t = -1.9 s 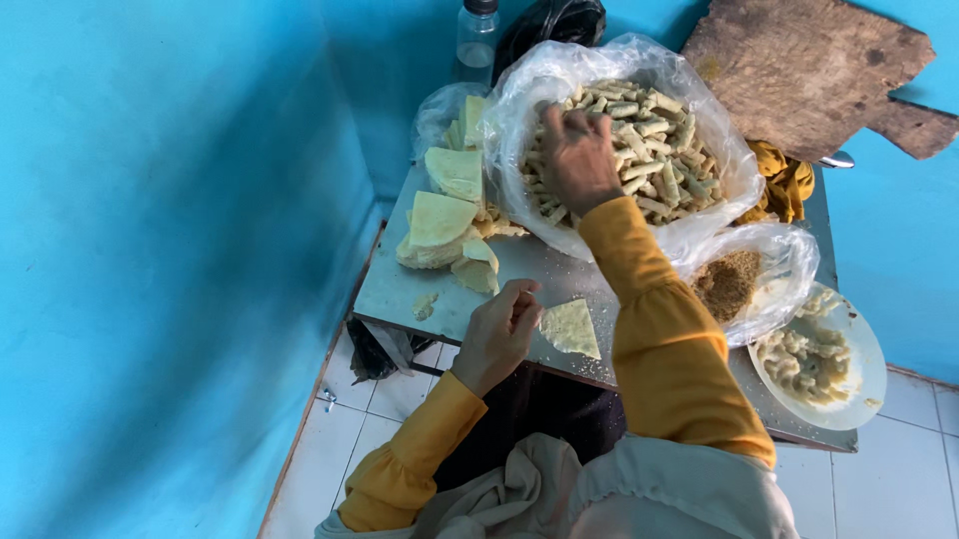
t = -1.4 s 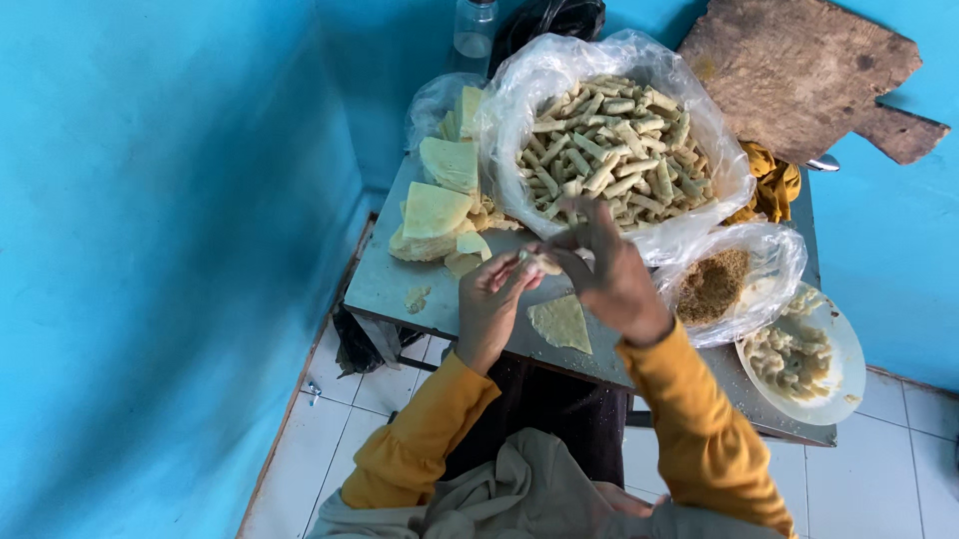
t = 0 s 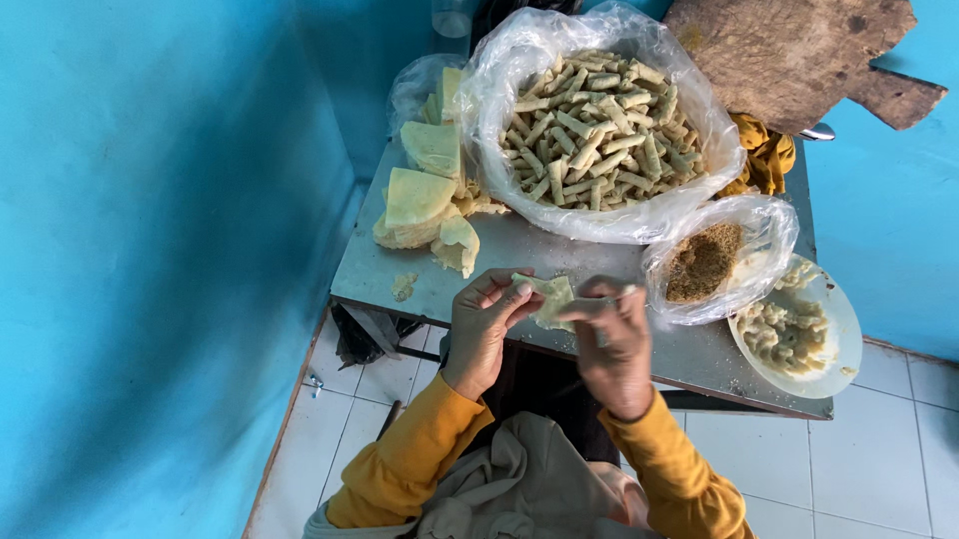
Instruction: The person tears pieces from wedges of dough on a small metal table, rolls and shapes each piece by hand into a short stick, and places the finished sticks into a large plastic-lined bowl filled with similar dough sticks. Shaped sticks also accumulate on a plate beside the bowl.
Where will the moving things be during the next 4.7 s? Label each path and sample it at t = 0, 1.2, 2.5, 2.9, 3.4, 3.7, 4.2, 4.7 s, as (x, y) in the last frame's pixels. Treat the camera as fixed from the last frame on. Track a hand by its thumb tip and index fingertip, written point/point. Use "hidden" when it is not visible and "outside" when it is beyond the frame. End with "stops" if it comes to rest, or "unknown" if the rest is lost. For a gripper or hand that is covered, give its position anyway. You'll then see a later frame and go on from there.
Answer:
thin triangular dough wrapper: (548, 299) (566, 304) (566, 304) (566, 308) (545, 299) (550, 305) (550, 305) (533, 302)
small rolled dough stick: (523, 280) (557, 108) hidden hidden hidden hidden hidden hidden
left hand: (525, 288)/(529, 278) (561, 98)/(540, 47) (569, 342)/(568, 320) (554, 344)/(555, 325) (534, 337)/(532, 319) (535, 311)/(526, 292) (531, 314)/(519, 293) (516, 308)/(505, 294)
right hand: (562, 311)/(554, 305) (625, 340)/(601, 329) (767, 368)/(775, 342) (605, 323)/(580, 290) (580, 332)/(551, 300) (701, 266)/(691, 253) (687, 243)/(704, 220) (540, 309)/(540, 291)

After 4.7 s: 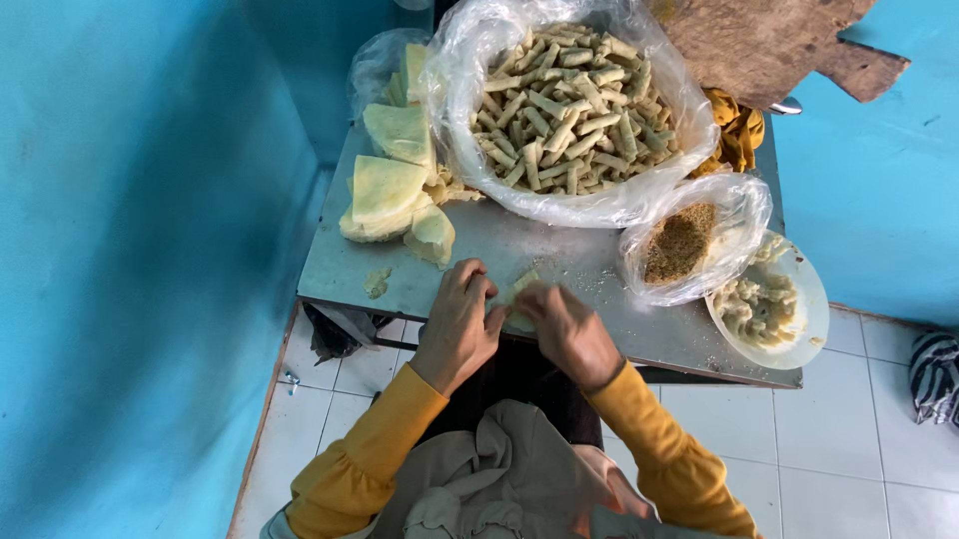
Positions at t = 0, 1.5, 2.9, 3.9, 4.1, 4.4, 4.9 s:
thin triangular dough wrapper: (521, 301) (531, 311) (536, 295) (528, 277) (532, 275) hidden hidden
left hand: (503, 309)/(490, 294) (516, 335)/(522, 324) (511, 316)/(522, 303) (513, 296)/(519, 251) (503, 292)/(518, 272) (508, 297)/(520, 284) (517, 295)/(528, 282)
right hand: (530, 309)/(529, 289) (557, 323)/(553, 274) (546, 308)/(559, 258) (542, 290)/(536, 252) (541, 258)/(545, 207) (612, 268)/(671, 214) (641, 306)/(630, 281)

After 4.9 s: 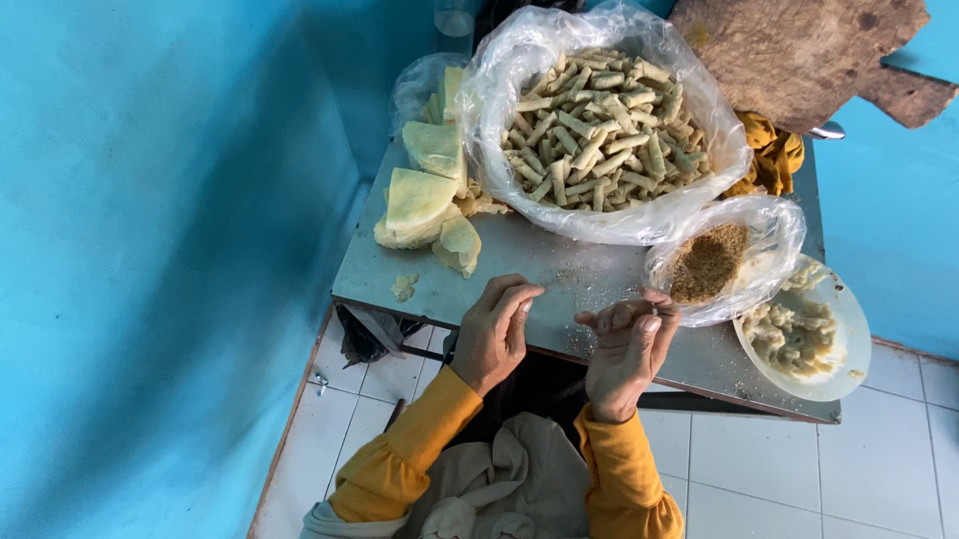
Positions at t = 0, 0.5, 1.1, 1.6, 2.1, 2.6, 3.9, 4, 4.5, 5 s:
ragged thin dough wrapper: (457, 243) (457, 243) (457, 243) (457, 243) (457, 243) (457, 243) (562, 320) (567, 321) (566, 317) (567, 297)
left hand: (527, 301)/(539, 289) (530, 304)/(541, 289) (534, 427)/(522, 420) (577, 503)/(577, 510) outside (510, 528)/(518, 536) (569, 329)/(559, 302) (557, 320)/(554, 300) (515, 276)/(508, 261) (540, 293)/(538, 287)
right hand: (656, 319)/(646, 294) (624, 301)/(634, 285) (614, 331)/(627, 314) (630, 327)/(643, 309) (600, 308)/(611, 294) (459, 279)/(484, 241) (584, 320)/(578, 289) (584, 321)/(579, 290) (579, 313)/(572, 287) (583, 297)/(586, 263)

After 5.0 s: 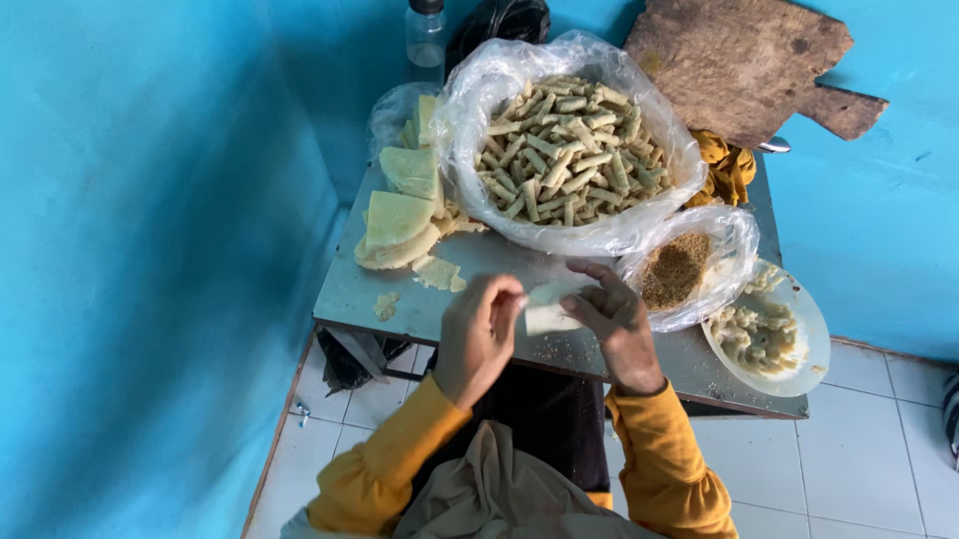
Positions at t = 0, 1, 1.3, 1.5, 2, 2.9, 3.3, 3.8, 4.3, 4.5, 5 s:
ragged thin dough wrapper: (553, 307) (557, 315) (566, 321) (589, 306) (534, 328) (534, 328) (516, 326) (497, 316) (502, 317) (509, 318) (515, 328)
torn dough wrapper scrap: hidden (532, 326) (499, 308) (471, 300) (401, 282) stops
left hand: (526, 299)/(522, 294) (523, 330)/(520, 328) (463, 294)/(473, 294) (398, 277)/(398, 257) (513, 358)/(507, 339) (509, 361)/(516, 340) (495, 358)/(498, 340) (482, 346)/(483, 330) (488, 349)/(490, 334) (487, 347)/(489, 332) (494, 339)/(484, 325)
right hand: (570, 302)/(570, 269) (581, 319)/(586, 280) (588, 318)/(584, 283) (606, 297)/(603, 264) (600, 368)/(593, 343) (741, 389)/(727, 367) (566, 336)/(529, 306) (518, 328)/(488, 290) (527, 322)/(498, 284) (534, 332)/(512, 289) (667, 272)/(651, 257)

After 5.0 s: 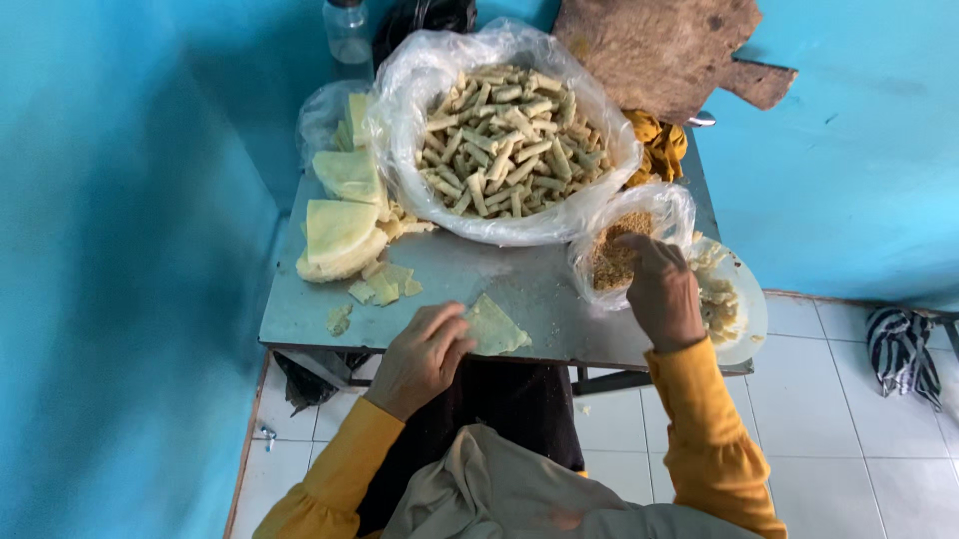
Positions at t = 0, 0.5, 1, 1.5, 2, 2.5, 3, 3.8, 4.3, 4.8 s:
ragged thin dough wrapper: (493, 326) (493, 326) (474, 320) (488, 329) (476, 325) (483, 316) (488, 318) (487, 319) (488, 310) (484, 296)
left hand: (473, 342)/(461, 329) (472, 344)/(452, 328) (453, 335)/(440, 327) (466, 339)/(463, 333) (468, 352)/(468, 337) (474, 340)/(478, 332) (488, 317)/(480, 311) (466, 339)/(476, 324) (487, 334)/(474, 298) (456, 304)/(447, 266)
right hand: (636, 253)/(620, 240) (607, 215)/(626, 184) (484, 329)/(481, 314) (523, 332)/(519, 298) (490, 355)/(488, 307) (500, 327)/(492, 285) (487, 308)/(496, 243) (498, 326)/(505, 271) (513, 337)/(504, 290) (488, 291)/(493, 233)

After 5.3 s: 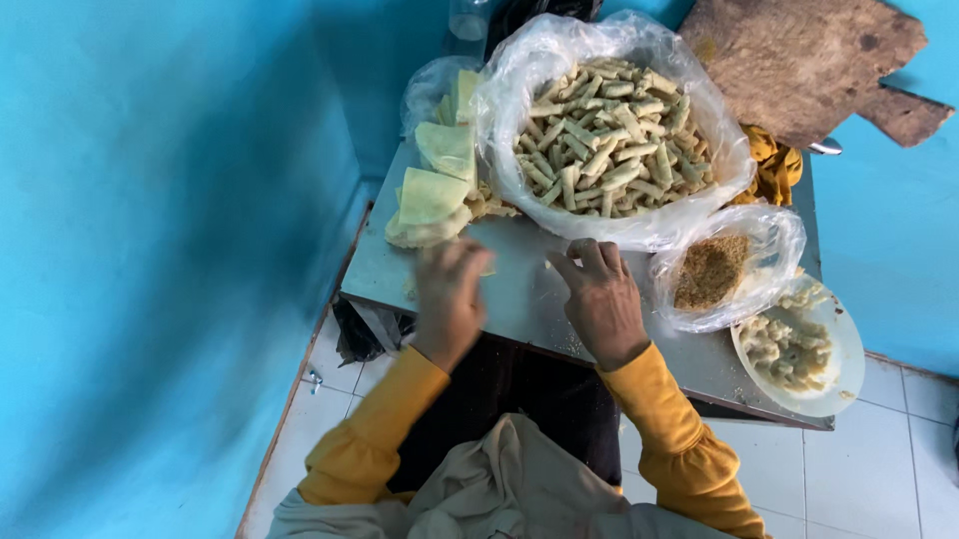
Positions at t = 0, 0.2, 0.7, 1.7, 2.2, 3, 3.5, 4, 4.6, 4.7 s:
thin triangular dough wrapper: hidden hidden (430, 186) (530, 240) (566, 326) (553, 314) (561, 338) (566, 329) (585, 340) (585, 340)
thin triangular dough wrapper: hidden hidden hidden hidden hidden hidden (551, 315) (500, 290) stops
left hand: (477, 272)/(493, 246) (429, 212)/(417, 169) (416, 175)/(420, 181) (498, 271)/(514, 250) (554, 346)/(550, 339) (548, 344)/(544, 327) (546, 338)/(542, 332) (496, 327)/(517, 289) (556, 373)/(562, 354) (555, 374)/(563, 354)
right hand: (576, 282)/(548, 250) (565, 284)/(547, 259) (564, 295)/(547, 273) (759, 432)/(770, 364) (628, 373)/(619, 358) (562, 338)/(565, 298) (579, 325)/(587, 286) (594, 354)/(580, 340) (736, 408)/(747, 365) (741, 410)/(749, 373)

